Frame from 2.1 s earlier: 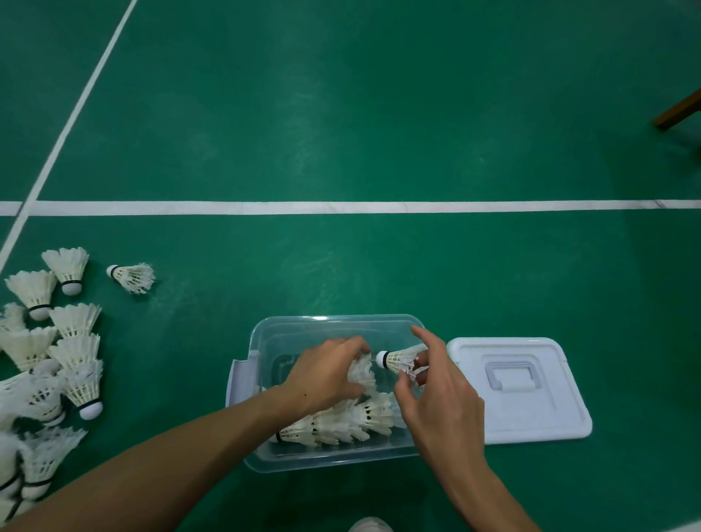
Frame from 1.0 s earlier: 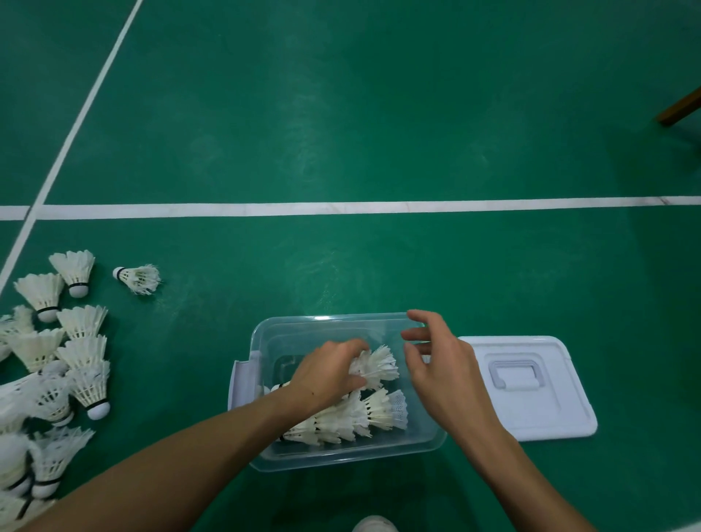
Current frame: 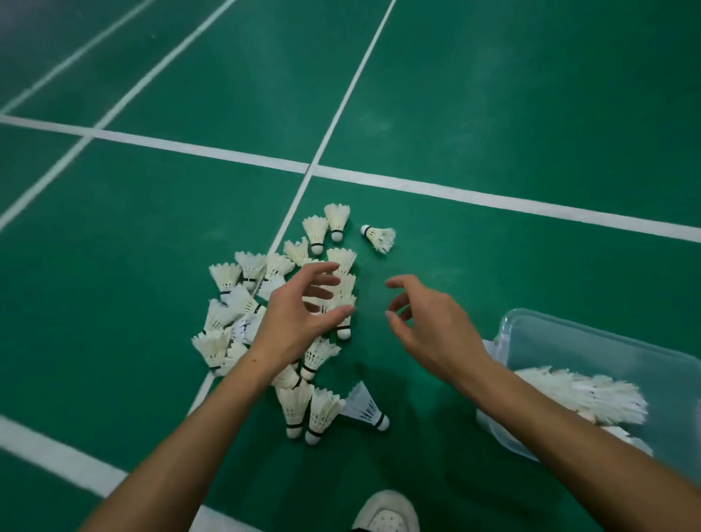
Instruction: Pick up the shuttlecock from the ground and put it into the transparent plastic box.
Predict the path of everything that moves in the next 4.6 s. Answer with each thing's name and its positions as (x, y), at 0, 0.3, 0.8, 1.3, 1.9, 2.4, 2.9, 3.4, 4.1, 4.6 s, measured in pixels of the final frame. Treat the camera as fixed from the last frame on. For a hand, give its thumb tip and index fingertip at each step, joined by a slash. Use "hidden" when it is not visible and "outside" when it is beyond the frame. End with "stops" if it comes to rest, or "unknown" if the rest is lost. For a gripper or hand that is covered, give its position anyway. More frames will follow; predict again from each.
white feather shuttlecock: (344, 318) (344, 318) (341, 316) (384, 329) (593, 362) (511, 357) stops
white feather shuttlecock: (321, 315) (321, 315) (324, 311) (350, 300) (483, 297) (515, 295) (568, 310) (599, 361) (535, 360) hidden
left hand: (353, 308)/(338, 266) (317, 307)/(306, 269) (341, 327)/(324, 312) (357, 304)/(349, 302) (496, 307)/(485, 293) (525, 311)/(510, 304) (572, 334)/(582, 288) (553, 323)/(565, 270) (466, 313)/(476, 284) (407, 305)/(403, 259)
right hand: (387, 311)/(388, 281) (341, 308)/(339, 277) (347, 308)/(344, 289) (390, 322)/(392, 307) (616, 371)/(637, 355) (521, 359)/(535, 353) (600, 357)/(619, 333) (602, 380)/(619, 363) (540, 374)/(548, 352) (491, 314)/(508, 280)

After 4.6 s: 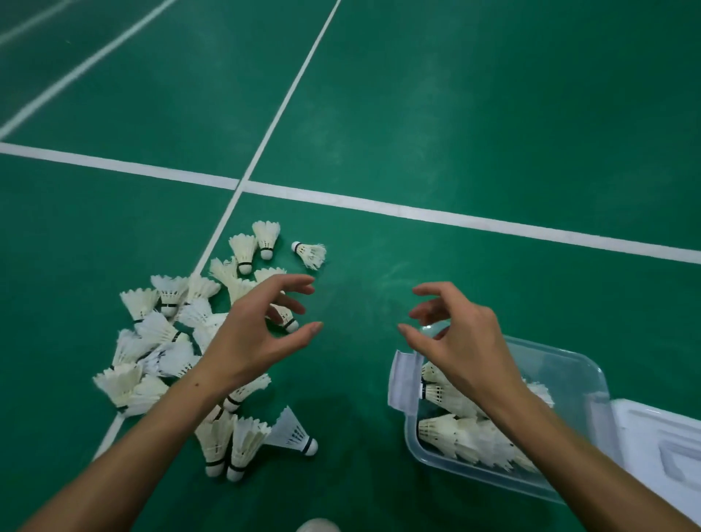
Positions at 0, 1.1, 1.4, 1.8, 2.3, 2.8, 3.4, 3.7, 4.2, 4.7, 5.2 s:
white feather shuttlecock: (283, 316) (282, 323) (301, 325) (333, 305) (497, 337) (497, 370) (480, 380) (486, 378) (496, 374) (510, 369) hidden
white feather shuttlecock: hidden (233, 325) (246, 329) (256, 306) (374, 295) (443, 316) (469, 346) (485, 374) (512, 369) (519, 375) (480, 369)
white feather shuttlecock: hidden hidden hidden (227, 333) (342, 335) (411, 349) (426, 350) (458, 341) (470, 321) (461, 345) (475, 348)
left hand: (318, 326)/(312, 280) (224, 339)/(222, 309) (239, 345)/(240, 321) (239, 317)/(238, 285) (349, 314)/(346, 267) (419, 333)/(416, 289) (439, 353)/(458, 308) (466, 362)/(506, 333) (466, 338)/(508, 296) (462, 353)/(490, 314) (469, 363)/(492, 323)
right hand: (400, 329)/(415, 295) (288, 312)/(277, 296) (297, 317)/(292, 294) (326, 304)/(333, 276) (513, 345)/(522, 318) (497, 380)/(509, 357) (480, 383)/(490, 353) (510, 369)/(511, 323) (524, 372)/(527, 355) (536, 377)/(543, 374) (487, 373)/(493, 385)

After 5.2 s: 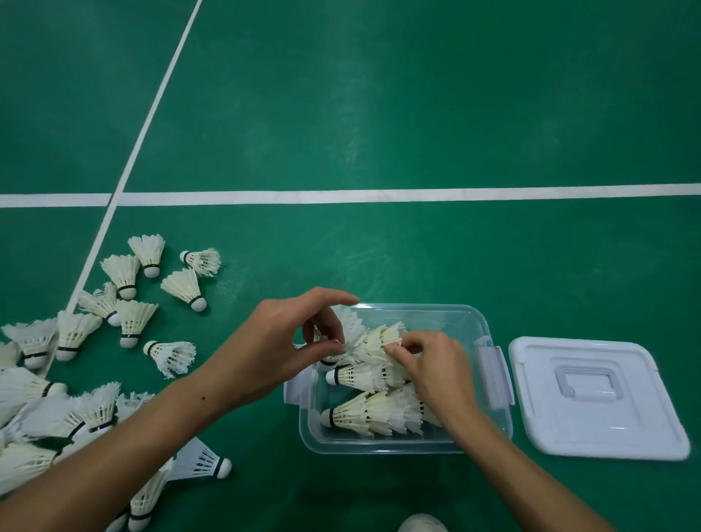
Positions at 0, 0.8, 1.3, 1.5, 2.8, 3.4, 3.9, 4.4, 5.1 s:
white feather shuttlecock: (342, 330) (387, 337) (426, 335) (406, 341) (417, 341) stops
frayed white feather shuttlecock: (171, 356) (171, 356) (171, 356) (171, 356) (171, 356) (157, 356) (183, 340) (329, 290) (357, 383)
white feather shuttlecock: (134, 322) (134, 322) (134, 322) (134, 322) (134, 322) (134, 322) (135, 309) (204, 292) (326, 297)
white feather shuttlecock: (101, 304) (101, 304) (101, 304) (101, 304) (101, 304) (108, 305) (121, 325) (199, 324) (314, 332)
left hand: (341, 346)/(355, 300) (398, 332)/(407, 296) (384, 363)/(384, 311) (386, 365)/(386, 316) (157, 333)/(135, 298) (141, 316)/(123, 297) (143, 307)/(126, 308) (195, 314)/(187, 312) (318, 320)/(311, 316)
right hand: (384, 346)/(394, 356) (400, 345)/(399, 319) (435, 344)/(445, 319) (416, 346)/(429, 325) (205, 319)/(216, 283) (171, 352)/(155, 340) (186, 323)/(186, 320) (348, 282)/(350, 275) (369, 377)/(371, 372)

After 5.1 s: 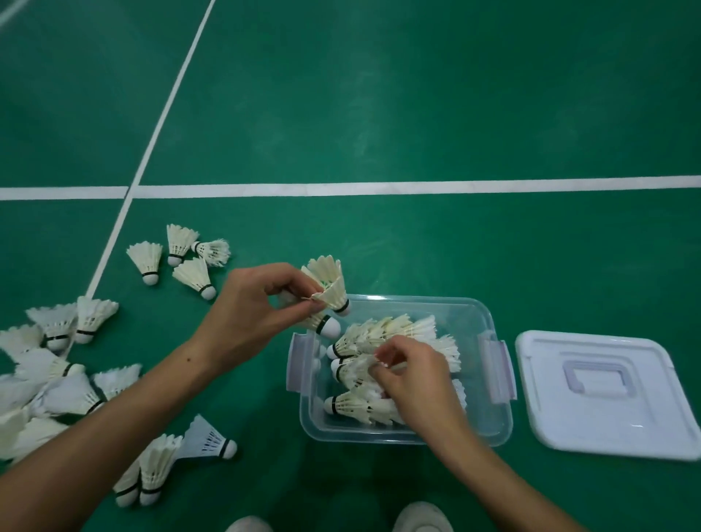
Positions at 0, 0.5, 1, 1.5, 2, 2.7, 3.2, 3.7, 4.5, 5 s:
frayed white feather shuttlecock: (359, 371) (345, 378) stops
white feather shuttlecock: (329, 284) (321, 295) (358, 322) (377, 352) (364, 366) (364, 370) (365, 373) hidden hidden hidden
white feather shuttlecock: (318, 319) (307, 330) (327, 350) (324, 328) (318, 328) (370, 352) (413, 359) (380, 370) (370, 372) hidden
left hand: (320, 306)/(313, 302) (312, 320)/(309, 312) (346, 341)/(345, 338) (338, 331)/(346, 300) (332, 333)/(333, 292) (386, 364)/(401, 323) (368, 382)/(373, 324) (361, 388)/(363, 340) (315, 356)/(302, 298) (145, 372)/(132, 323)
right hand: (372, 366)/(374, 361) (352, 364)/(367, 363) (376, 348)/(383, 307) (394, 371)/(399, 363) (359, 383)/(368, 375) (380, 364)/(381, 322) (412, 377)/(412, 367) (378, 384)/(382, 382) (361, 338)/(376, 325) (178, 359)/(192, 332)

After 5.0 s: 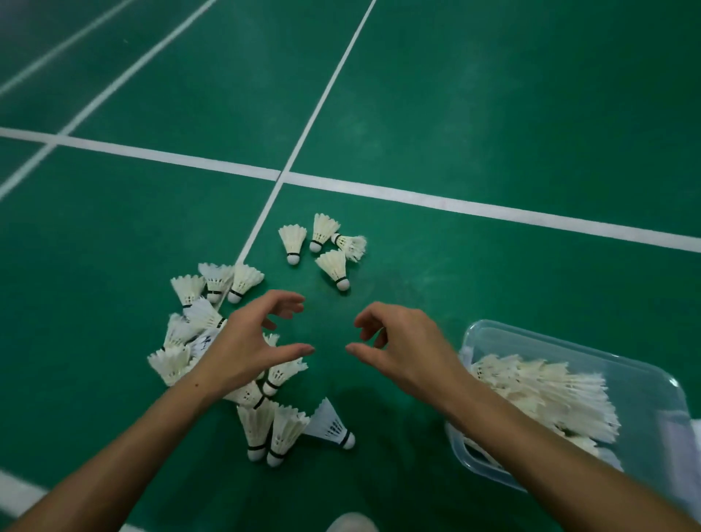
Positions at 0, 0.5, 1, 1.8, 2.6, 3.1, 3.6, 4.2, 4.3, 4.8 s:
bluish-white plastic shuttlecock: (330, 426) (318, 428) (315, 442) (470, 341) (592, 409) (562, 426) (567, 430) (567, 430) (567, 430) hidden
white feather shuttlecock: (285, 433) (285, 433) (280, 440) (420, 336) (556, 358) (544, 357) (559, 377) (619, 404) (634, 417) (554, 425)
white feather shuttlecock: (256, 429) (256, 429) (256, 447) (367, 345) (497, 373) (485, 376) (482, 389) (531, 393) (521, 394) (534, 386)
white feather shuttlecock: (246, 393) (244, 386) (241, 381) (260, 409) stops
left hand: (313, 350)/(305, 302) (270, 433)/(274, 392) (267, 431)/(280, 408) (400, 326)/(396, 321) (531, 355)/(528, 349) (521, 357)/(514, 350) (544, 372)/(533, 372) (581, 382)/(609, 347) (569, 382)/(587, 349) (555, 403)/(574, 366)
right hand: (345, 347)/(356, 324) (314, 420)/(302, 396) (292, 436)/(298, 422) (440, 329)/(432, 311) (588, 415)/(597, 426) (554, 433)/(573, 448) (589, 436)/(595, 409) (637, 431)/(648, 424) (652, 448)/(672, 448) (568, 444)/(578, 448)

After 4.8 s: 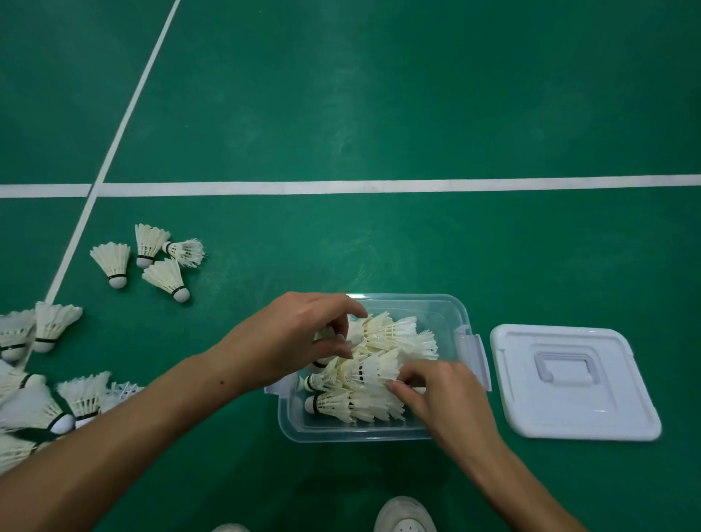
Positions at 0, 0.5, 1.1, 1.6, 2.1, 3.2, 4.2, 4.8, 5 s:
white feather shuttlecock: (325, 344) (385, 340) (449, 325) (462, 325) (404, 322) (392, 336) hidden hidden hidden
frayed white feather shuttlecock: (121, 395) (121, 395) (121, 395) (121, 395) (121, 395) (121, 395) (111, 413) (138, 417) (138, 420)
white feather shuttlecock: (84, 396) (84, 396) (84, 396) (84, 396) (84, 396) hidden (83, 404) (75, 422) (75, 420)
white feather shuttlecock: (75, 465) (75, 465) (75, 465) (75, 465) (75, 465) (75, 465) (75, 465) (60, 495) (65, 485)
left hand: (352, 353)/(363, 315) (385, 362)/(396, 315) (410, 326)/(414, 297) (420, 335)/(411, 310) (419, 336)/(405, 301) (157, 332)/(140, 293) (84, 440)/(89, 365) (84, 472)/(81, 407) (87, 460)/(86, 400)
right hand: (387, 382)/(398, 383) (396, 378)/(405, 337) (450, 348)/(459, 347) (458, 344)/(466, 346) (408, 334)/(409, 331) (216, 325)/(231, 292) (114, 405)/(92, 376) (139, 416)/(122, 379) (140, 419)/(122, 379)

